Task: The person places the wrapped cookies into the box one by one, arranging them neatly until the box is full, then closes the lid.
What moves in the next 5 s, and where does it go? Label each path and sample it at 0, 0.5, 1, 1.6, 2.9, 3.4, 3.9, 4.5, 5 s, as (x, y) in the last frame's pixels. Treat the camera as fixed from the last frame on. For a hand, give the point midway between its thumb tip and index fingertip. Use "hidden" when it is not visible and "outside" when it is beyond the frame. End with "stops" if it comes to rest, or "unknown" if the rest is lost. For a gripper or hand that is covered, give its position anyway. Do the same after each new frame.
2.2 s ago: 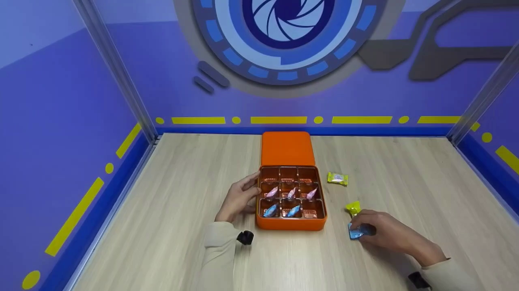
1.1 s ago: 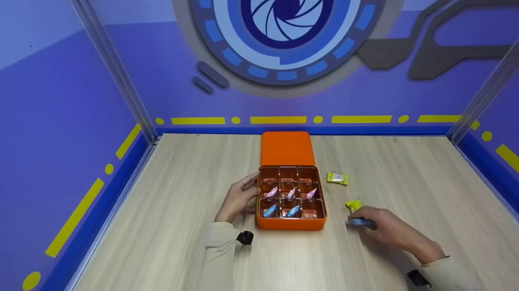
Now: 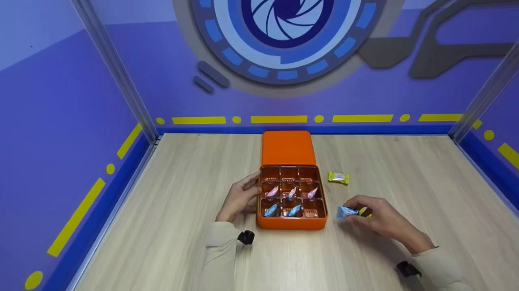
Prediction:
blue wrapped cookie: (348, 212) (339, 205) (335, 201) (333, 197) (323, 198) (318, 202) (316, 205) (315, 208) (314, 209)
right hand: (347, 217) (339, 211) (338, 206) (336, 203) (325, 203) (321, 206) (318, 208) (316, 212) (316, 212)

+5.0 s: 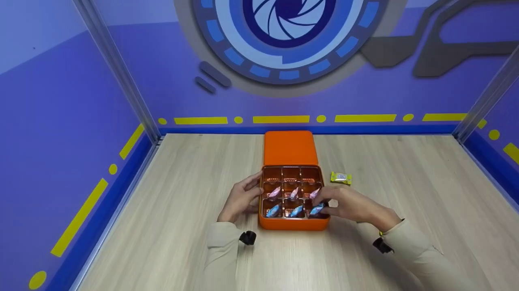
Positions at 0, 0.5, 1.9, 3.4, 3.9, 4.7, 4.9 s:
right hand: (319, 213) (319, 212) (329, 194) (347, 175) (346, 175) (341, 182) (340, 187)

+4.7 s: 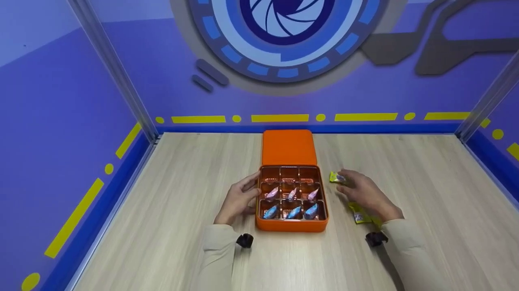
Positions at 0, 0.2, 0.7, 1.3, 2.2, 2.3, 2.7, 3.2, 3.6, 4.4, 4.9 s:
yellow wrapped cookie: (338, 177) (339, 179) (339, 186) (340, 185) (342, 184) (343, 183) (342, 185) (340, 182) (337, 178) (327, 170) (310, 170)
right hand: (340, 183) (339, 187) (343, 191) (343, 189) (345, 189) (344, 189) (343, 190) (343, 187) (340, 183) (331, 175) (315, 173)

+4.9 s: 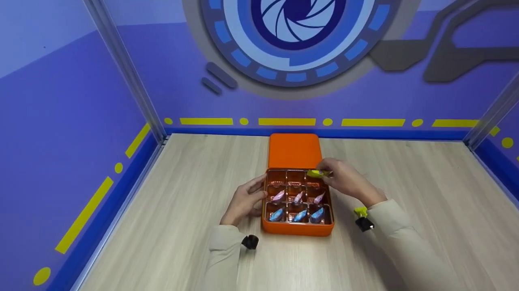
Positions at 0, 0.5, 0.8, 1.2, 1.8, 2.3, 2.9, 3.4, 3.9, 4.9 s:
yellow wrapped cookie: (317, 174) (302, 173) (295, 171) (286, 171) (278, 175) (277, 177) stops
right hand: (322, 177) (306, 176) (298, 175) (289, 173) (281, 177) (280, 179) (279, 180) (280, 180) (284, 177) (307, 185)

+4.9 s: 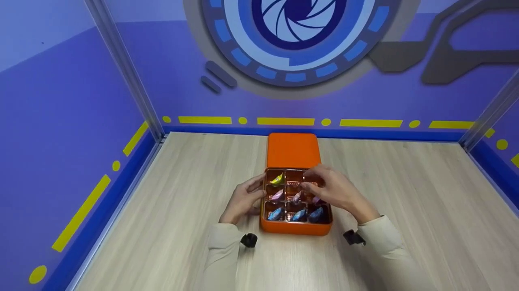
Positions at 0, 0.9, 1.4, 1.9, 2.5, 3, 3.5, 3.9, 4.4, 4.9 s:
yellow wrapped cookie: hidden (363, 218) (363, 218) (363, 218) (362, 217) (358, 212) (354, 209) (352, 208) (357, 213) (353, 204)
right hand: (305, 184) (337, 199) (349, 206) (357, 220) (359, 223) (361, 216) (357, 213) (354, 211) (357, 217) (357, 209)

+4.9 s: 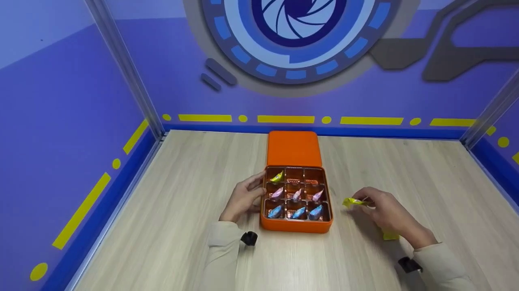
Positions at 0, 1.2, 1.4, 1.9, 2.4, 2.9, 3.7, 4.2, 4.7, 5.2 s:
yellow wrapped cookie: (354, 202) (327, 176) (322, 172) (311, 170) (302, 171) (298, 172) (294, 175) stops
right hand: (357, 207) (329, 180) (324, 178) (314, 175) (305, 174) (301, 177) (296, 178) (296, 178) (298, 178) (305, 179)

